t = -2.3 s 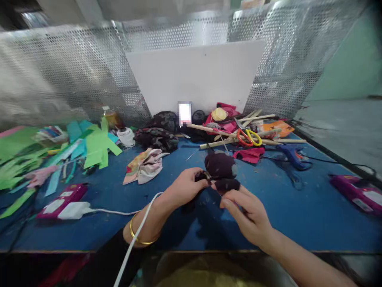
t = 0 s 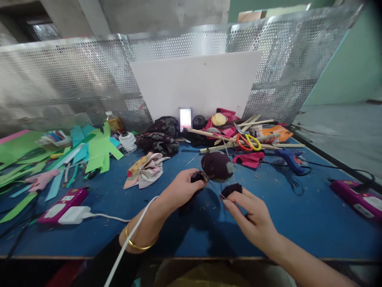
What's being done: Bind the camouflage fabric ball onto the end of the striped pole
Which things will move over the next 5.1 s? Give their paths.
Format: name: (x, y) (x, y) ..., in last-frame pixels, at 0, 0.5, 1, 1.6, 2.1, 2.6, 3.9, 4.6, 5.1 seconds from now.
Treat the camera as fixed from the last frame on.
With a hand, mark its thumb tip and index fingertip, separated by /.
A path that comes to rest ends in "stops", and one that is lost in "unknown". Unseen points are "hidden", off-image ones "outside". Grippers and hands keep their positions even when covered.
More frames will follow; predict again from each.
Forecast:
striped pole with camouflage fabric ball: (216, 166) (216, 168) (218, 174) (227, 195) (235, 196) (230, 183) (214, 172) (218, 178) (223, 185)
black thread bundle: (232, 191) (216, 193) (214, 196) (211, 167) hidden hidden (207, 188) (213, 158) (203, 163)
left hand: (208, 184)/(209, 182) (205, 188)/(209, 182) (207, 190)/(209, 187) (209, 205)/(209, 202) (209, 208)/(210, 193) (210, 196)/(212, 188) (201, 186)/(202, 181) (204, 190)/(205, 185) (206, 196)/(206, 188)
right hand: (227, 202)/(229, 214) (218, 193)/(221, 210) (215, 209)/(220, 221) (208, 176)/(215, 183) (208, 185)/(214, 189) (213, 184)/(211, 189) (208, 196)/(217, 208) (212, 166)/(218, 176) (200, 167)/(208, 172)

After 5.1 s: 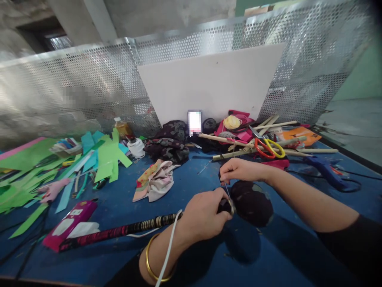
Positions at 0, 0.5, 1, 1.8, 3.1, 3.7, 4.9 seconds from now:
striped pole with camouflage fabric ball: (248, 203) (255, 203) (230, 172) (231, 178) (252, 188) (247, 173) (241, 178)
black thread bundle: (221, 175) (233, 183) (249, 196) (228, 204) hidden (263, 199) (243, 213)
left hand: (227, 216)/(226, 205) (231, 219)/(233, 204) (217, 190)/(218, 184) (215, 194)/(217, 187) (224, 203)/(226, 191) (229, 184)/(229, 179) (225, 191)/(222, 183)
right hand: (218, 180)/(227, 185) (217, 186)/(222, 193) (247, 212)/(250, 224) (233, 216)/(243, 230) (221, 187)/(216, 187) (249, 212)/(251, 224) (242, 229)/(252, 244)

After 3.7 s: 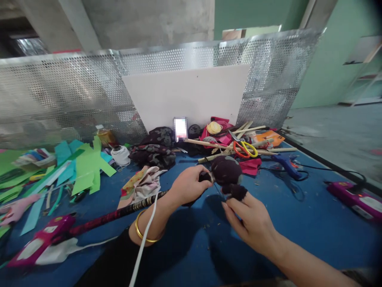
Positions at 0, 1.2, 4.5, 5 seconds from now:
striped pole with camouflage fabric ball: (225, 171) (221, 177) stops
black thread bundle: (237, 192) (222, 206) hidden hidden
left hand: (211, 183)/(211, 179) (208, 190)/(206, 184) (210, 190)/(209, 188) (211, 187)/(210, 187)
right hand: (227, 204)/(229, 215) (221, 220)/(229, 231) unknown

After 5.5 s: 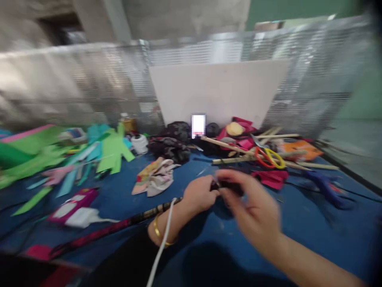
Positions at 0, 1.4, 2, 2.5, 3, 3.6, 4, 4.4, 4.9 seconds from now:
striped pole with camouflage fabric ball: (226, 191) (233, 180) (242, 199) (266, 225) (248, 190) (230, 181) (230, 182) (245, 209) (256, 218)
black thread bundle: (234, 189) (229, 203) (240, 182) (229, 187) (229, 195) (227, 205) (227, 208) (233, 174) (225, 182)
left hand: (217, 190)/(216, 187) (219, 193)/(219, 188) (224, 204)/(225, 199) (231, 224)/(238, 219) (222, 200)/(223, 191) (213, 195)/(215, 189) (215, 195)/(215, 191) (223, 213)/(224, 210) (226, 223)/(229, 205)
right hand: (228, 194)/(223, 178) (234, 204)/(235, 219) (243, 189)/(240, 197) (229, 186)/(232, 196) (233, 205)/(233, 216) (228, 213)/(230, 227) (228, 220)/(231, 235) (236, 186)/(234, 195) (225, 186)/(230, 195)

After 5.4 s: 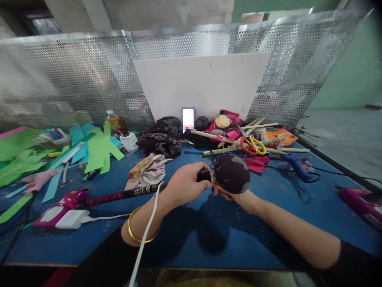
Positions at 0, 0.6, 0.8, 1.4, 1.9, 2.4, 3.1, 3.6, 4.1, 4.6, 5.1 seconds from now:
striped pole with camouflage fabric ball: (230, 174) (230, 172) (230, 175) (235, 194) (238, 193) (231, 177) (228, 179) (230, 181) (233, 188) (236, 188) (230, 170)
black thread bundle: (216, 178) (221, 190) (221, 192) (223, 162) hidden hidden (217, 196) (221, 195) (216, 158) hidden hidden
left hand: (209, 185)/(211, 177) (213, 182)/(214, 176) (213, 184)/(214, 178) (216, 198)/(216, 194) (214, 198)/(216, 191) (210, 186)/(212, 178) (211, 188)/(214, 183) (214, 191)/(213, 186) (215, 195)/(215, 192) (214, 195)/(216, 181) (210, 181)/(212, 172)
right hand: (216, 185)/(214, 189) (224, 201)/(227, 211) (222, 203)/(230, 215) (222, 172)/(226, 181) (212, 176)/(217, 183) unknown

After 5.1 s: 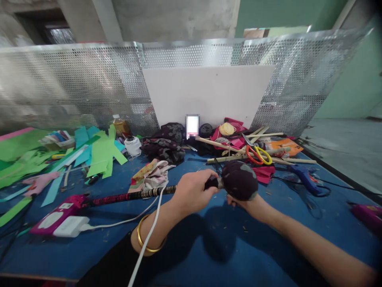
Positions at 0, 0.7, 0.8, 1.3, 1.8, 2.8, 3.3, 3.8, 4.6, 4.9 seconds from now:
striped pole with camouflage fabric ball: (238, 180) (234, 184) (235, 185) (239, 190) (225, 198) (237, 197) (238, 195) (228, 192) (233, 189) (232, 190)
black thread bundle: hidden (225, 203) (225, 205) (231, 205) (237, 203) (248, 199) (248, 194) hidden hidden hidden
left hand: (217, 192)/(218, 182) (216, 194)/(217, 186) (217, 195)/(218, 187) (220, 200)/(220, 196) (222, 217)/(217, 195) unknown

